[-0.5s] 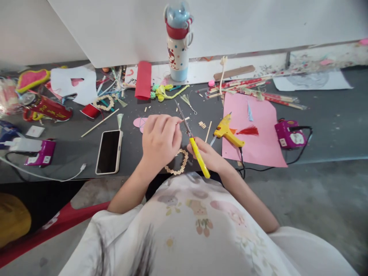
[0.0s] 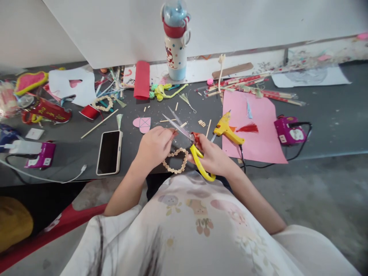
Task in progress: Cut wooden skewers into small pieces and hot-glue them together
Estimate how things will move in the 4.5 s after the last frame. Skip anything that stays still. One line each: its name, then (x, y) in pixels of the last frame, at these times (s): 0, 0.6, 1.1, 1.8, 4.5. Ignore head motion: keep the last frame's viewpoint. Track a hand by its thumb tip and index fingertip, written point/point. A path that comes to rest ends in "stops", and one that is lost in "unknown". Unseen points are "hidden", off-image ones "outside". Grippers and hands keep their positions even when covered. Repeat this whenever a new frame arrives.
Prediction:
scissors with red and yellow handles: (192, 143) (196, 131) (194, 133) hidden (194, 137)
short wooden skewer length: (177, 129) hidden hidden (182, 123) (184, 119)
left hand: (172, 136)/(172, 139) (191, 149)/(188, 161) (196, 154)/(187, 167) (184, 129)/(182, 125) (183, 126)/(183, 122)
right hand: (189, 157)/(195, 147) (188, 141)/(200, 135) (186, 144)/(197, 139) unknown

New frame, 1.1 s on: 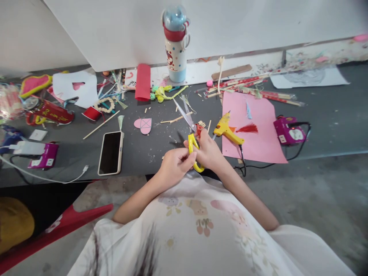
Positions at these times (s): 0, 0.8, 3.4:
left hand: (196, 153)/(187, 167) (184, 129)/(182, 125) (183, 126)/(183, 122)

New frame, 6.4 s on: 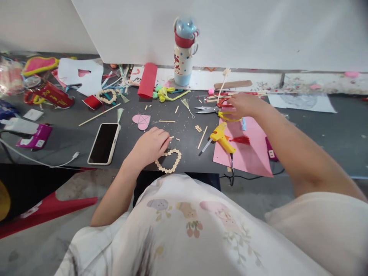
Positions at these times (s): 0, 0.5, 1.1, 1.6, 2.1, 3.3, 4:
short wooden skewer length: (171, 138) (162, 137) (167, 138) (176, 119) (175, 121) hidden hidden
tiny cut skewer piece: (178, 140) (178, 140) (178, 140) (178, 140) (178, 140) (186, 131) (198, 130)
left hand: (171, 140)/(166, 143) (162, 140)/(160, 144) (167, 140)/(165, 143) (174, 120)/(176, 125) (175, 121)/(176, 122) (187, 134)/(187, 134) (185, 131)/(183, 131)
right hand: (227, 115)/(232, 108) (230, 134)/(234, 136) (224, 148)/(232, 154) (224, 146)/(224, 150) (182, 142)/(184, 143) (189, 133)/(187, 131) (200, 132)/(199, 132)

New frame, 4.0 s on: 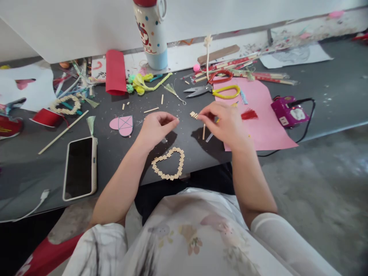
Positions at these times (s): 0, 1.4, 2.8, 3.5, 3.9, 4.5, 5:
tiny cut skewer piece: (197, 117) (185, 113) (198, 114) (182, 115) (181, 115) (183, 115) (208, 91)
left hand: (181, 122)/(178, 123) (177, 116)/(175, 118) (173, 121)/(173, 121) (183, 119)/(179, 121) (183, 117)/(179, 121) (184, 120)/(180, 124) (195, 123)/(191, 125)
right hand: (200, 118)/(198, 119) (189, 114)/(187, 113) (203, 115)/(200, 113) (184, 119)/(183, 113) (180, 119)/(181, 114) (185, 116)/(185, 115) (209, 88)/(209, 89)

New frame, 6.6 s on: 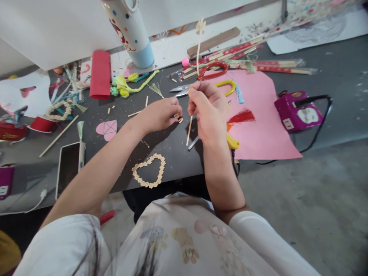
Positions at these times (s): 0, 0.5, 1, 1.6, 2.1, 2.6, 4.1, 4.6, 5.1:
tiny cut skewer piece: (188, 92) (180, 98) (170, 117) (149, 123) (154, 119) (154, 120) hidden hidden hidden
tiny cut skewer piece: hidden (169, 107) (154, 118) (146, 118) (151, 120) (152, 120) (156, 120) stops
right hand: (189, 88)/(190, 89) (181, 99)/(182, 98) (175, 115)/(169, 112) (149, 126)/(151, 123) (155, 120)/(157, 123) (157, 120)/(157, 122) unknown

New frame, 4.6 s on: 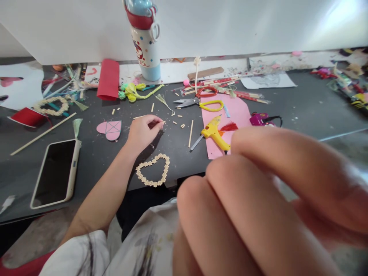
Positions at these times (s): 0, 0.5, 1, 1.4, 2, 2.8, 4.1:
scissors with red and yellow handles: (200, 101) (200, 101) (200, 101) (200, 101) (199, 101) (208, 86) (216, 96)

